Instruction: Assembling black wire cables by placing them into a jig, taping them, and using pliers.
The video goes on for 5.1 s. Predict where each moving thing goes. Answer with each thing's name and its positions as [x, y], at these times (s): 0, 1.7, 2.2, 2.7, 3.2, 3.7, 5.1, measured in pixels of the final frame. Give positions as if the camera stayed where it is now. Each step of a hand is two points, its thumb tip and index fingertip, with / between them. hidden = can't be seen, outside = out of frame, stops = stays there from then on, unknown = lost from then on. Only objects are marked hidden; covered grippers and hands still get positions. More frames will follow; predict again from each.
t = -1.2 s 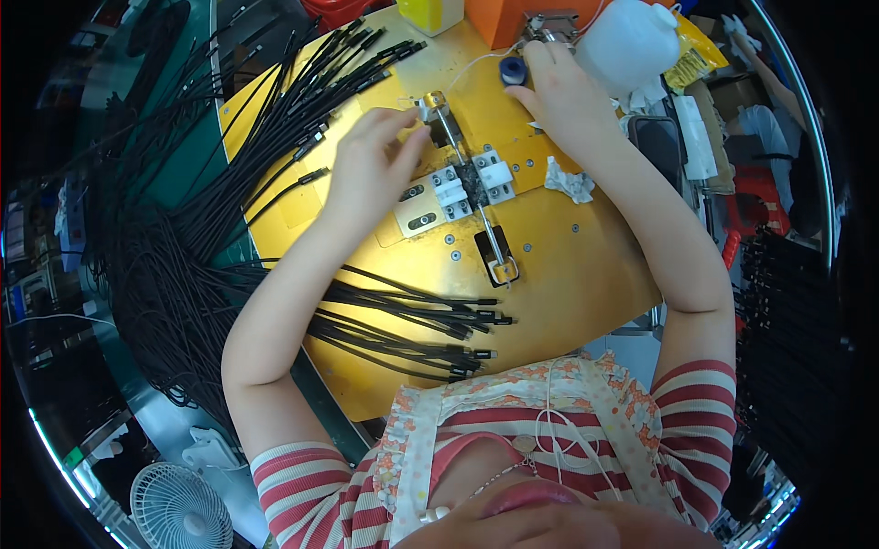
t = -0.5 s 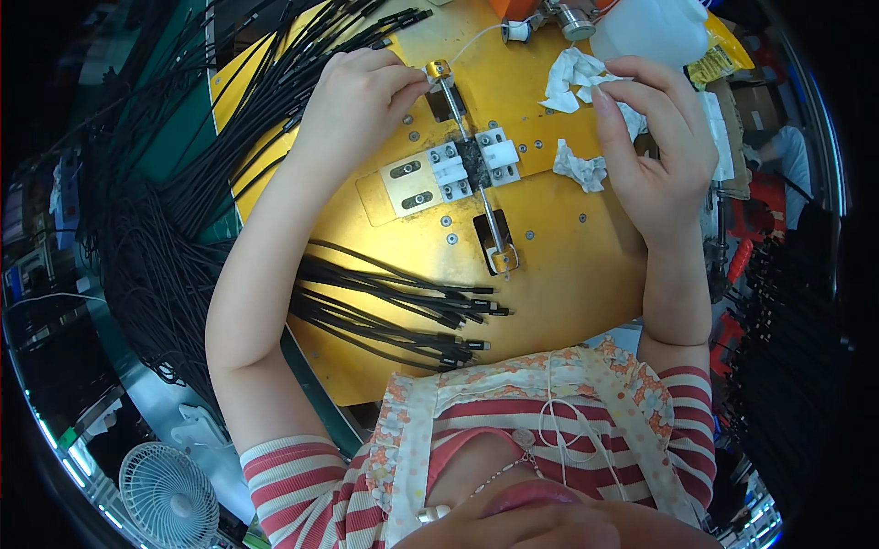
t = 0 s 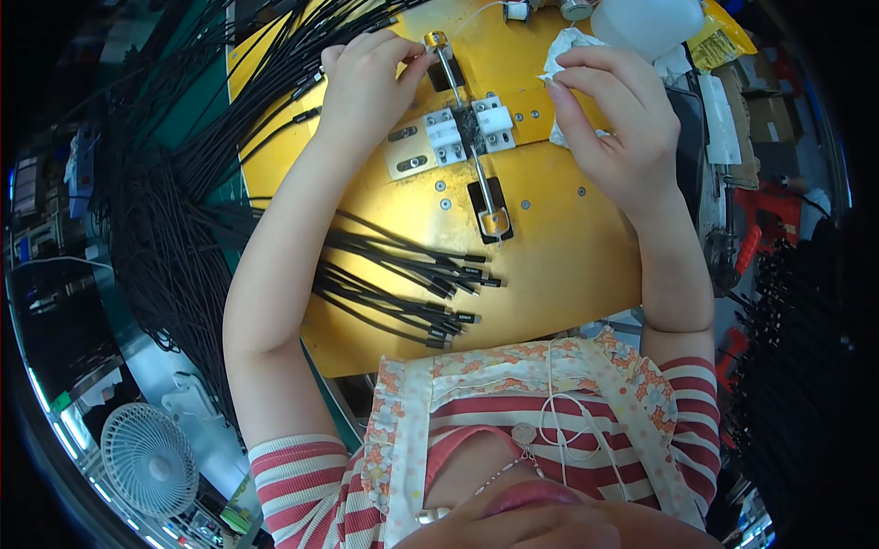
bunch of black cables: [387, 277] [387, 277] [387, 277] [387, 277] [387, 277] [385, 259] hidden
left hand: [423, 58]/[415, 52] [401, 218]/[400, 211] unknown
right hand: [558, 87]/[568, 87] [509, 194]/[522, 195] [508, 178]/[524, 152] [515, 159]/[516, 140] [523, 138]/[512, 134] [518, 202]/[517, 123] [490, 87]/[469, 77]

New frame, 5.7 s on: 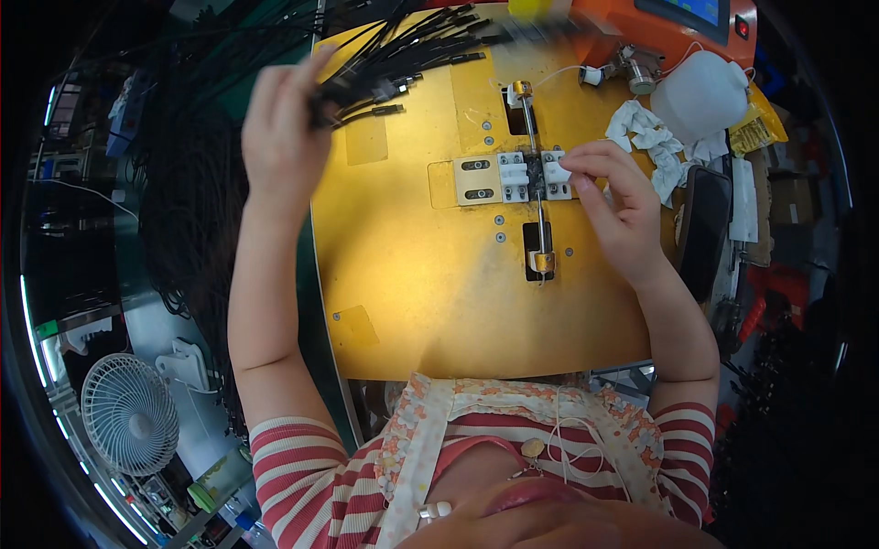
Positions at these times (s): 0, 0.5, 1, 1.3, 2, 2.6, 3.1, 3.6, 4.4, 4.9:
bunch of black cables: [332, 102] [495, 229] [493, 259] [498, 253] [497, 227] [495, 221] [498, 226] [495, 229] [482, 254] [489, 236]
left hand: [326, 97]/[340, 52] [485, 215]/[514, 183] [506, 253]/[515, 229] [503, 235]/[525, 213] [477, 212]/[517, 193] [482, 208]/[516, 187] [476, 213]/[511, 191] [470, 215]/[518, 192] [499, 238]/[507, 220] [476, 213]/[519, 194]
right hand: [575, 181]/[563, 167] [553, 237]/[547, 223] [555, 247]/[547, 240] [561, 229]/[556, 220] [559, 200]/[559, 193] [560, 210]/[559, 202] [551, 224]/[552, 217] [559, 197]/[560, 191] [554, 229]/[553, 222] [557, 193]/[557, 187]

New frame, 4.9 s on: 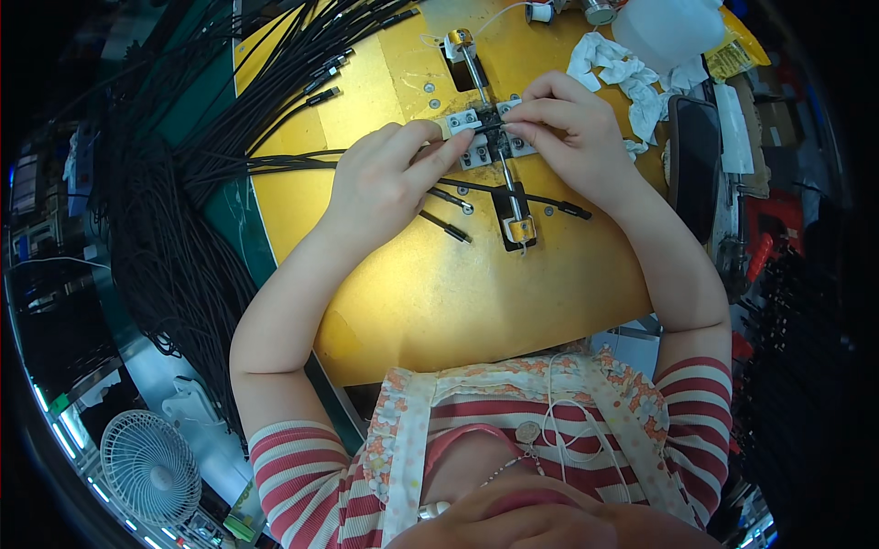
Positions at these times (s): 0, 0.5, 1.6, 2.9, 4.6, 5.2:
bunch of black cables: [442, 189] [438, 194] [433, 218] [428, 216] stops
left hand: [425, 167]/[469, 137] [431, 171]/[464, 139] [434, 210]/[468, 171] [417, 175]/[469, 138] [430, 171]/[470, 135] [428, 168]/[468, 135]
right hand: [513, 130]/[513, 123] [523, 143]/[520, 133] [540, 165]/[521, 147] [522, 145]/[515, 130] [508, 136]/[508, 129] [516, 142]/[515, 133]

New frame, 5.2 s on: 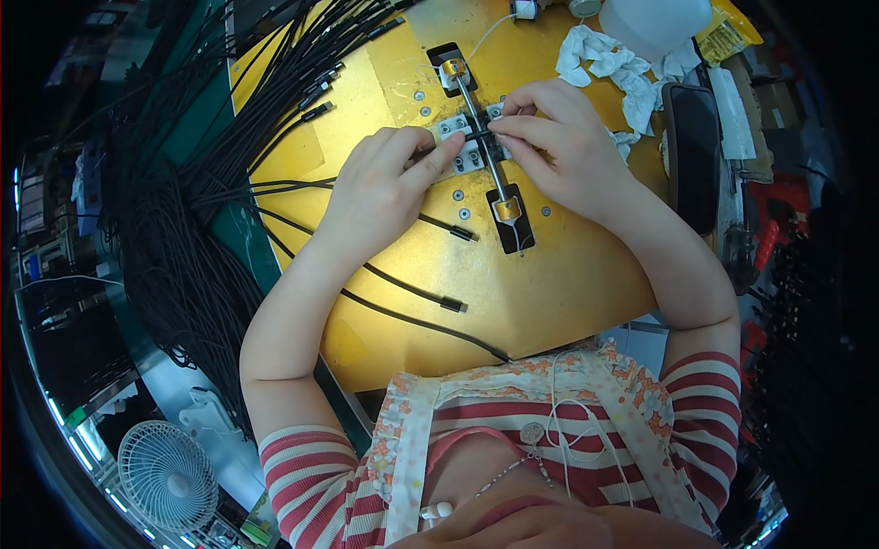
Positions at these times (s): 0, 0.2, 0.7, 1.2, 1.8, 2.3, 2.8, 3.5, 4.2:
bunch of black cables: [419, 222] [422, 222] [411, 221] [394, 319] stops
bunch of black cables: hidden hidden hidden [289, 119] [271, 128] [442, 214] [438, 210] [442, 202] [437, 194]
left hand: [425, 173]/[461, 138] [425, 175]/[461, 140] [420, 178]/[448, 149] [282, 149]/[274, 129] [278, 110]/[269, 100] [439, 188]/[451, 156] [437, 185]/[472, 148] [437, 183]/[463, 145] [429, 188]/[452, 150]
right hand: [509, 142]/[507, 133] [514, 146]/[507, 135] [514, 154]/[503, 139] [520, 141]/[516, 131] [523, 144]/[517, 133] [510, 204]/[499, 190] [517, 153]/[515, 143] [522, 153]/[509, 137] [518, 173]/[508, 163]

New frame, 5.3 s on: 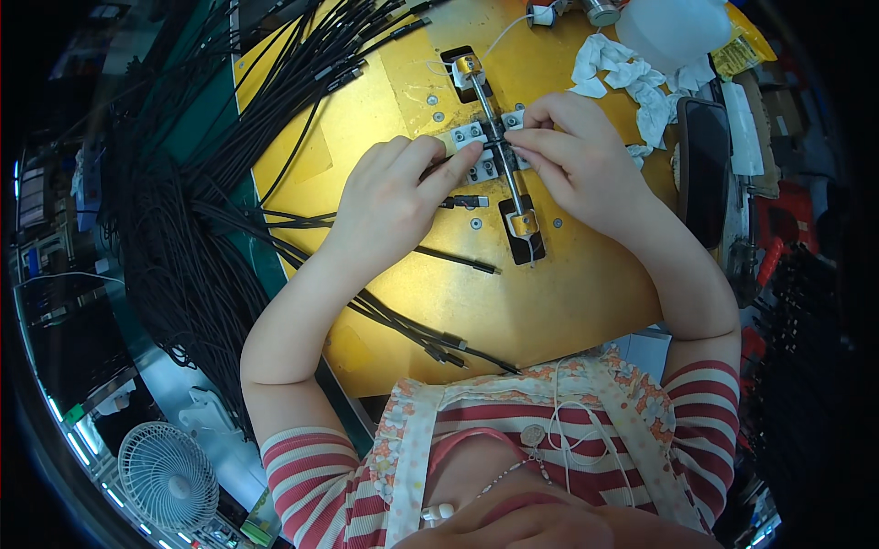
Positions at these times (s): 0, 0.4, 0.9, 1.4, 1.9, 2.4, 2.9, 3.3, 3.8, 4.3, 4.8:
bunch of black cables: [448, 206] [444, 207] [429, 251] [453, 261] [425, 262] [427, 261] [428, 263] [442, 265] [454, 267] [462, 269] [379, 307]
left hand: [437, 185]/[477, 149] [434, 190]/[478, 147] [430, 190]/[462, 151] [457, 226]/[460, 202] [442, 184]/[474, 146] [438, 181]/[473, 146] [428, 186]/[468, 170] [450, 207]/[462, 191] [462, 232]/[468, 218] [470, 247]/[477, 225] [388, 279]/[378, 274]
right hand: [527, 151]/[525, 145] [496, 217]/[492, 198] [541, 189]/[534, 180] [522, 216]/[522, 202] [521, 142]/[526, 137] [532, 154]/[527, 145] [528, 180]/[522, 163] [525, 206]/[520, 196] [534, 237]/[520, 224] [526, 245]/[517, 233] [523, 254]/[547, 252]

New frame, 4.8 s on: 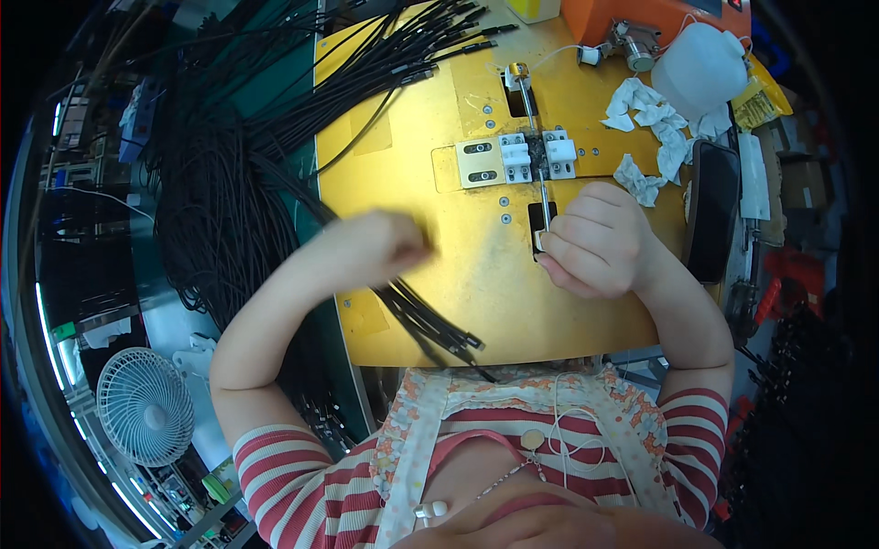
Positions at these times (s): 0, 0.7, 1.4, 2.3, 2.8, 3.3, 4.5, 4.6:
bunch of black cables: [405, 281] [444, 290] stops
bunch of black cables: hidden [287, 74] [494, 219] [506, 204] [505, 212] [503, 196] [503, 205] [502, 206]
left hand: [415, 263]/[407, 258] [298, 83]/[298, 63] [491, 194]/[507, 167] [479, 188]/[520, 156] [483, 192]/[517, 157] [476, 183]/[510, 155] [471, 188]/[519, 155] [473, 186]/[519, 155]
right hand: [544, 254]/[566, 253] [545, 219]/[560, 221] [547, 201]/[544, 188] [563, 166]/[562, 156] [555, 214]/[552, 198] [555, 191]/[556, 180] [562, 174]/[562, 163] [561, 181]/[559, 168]

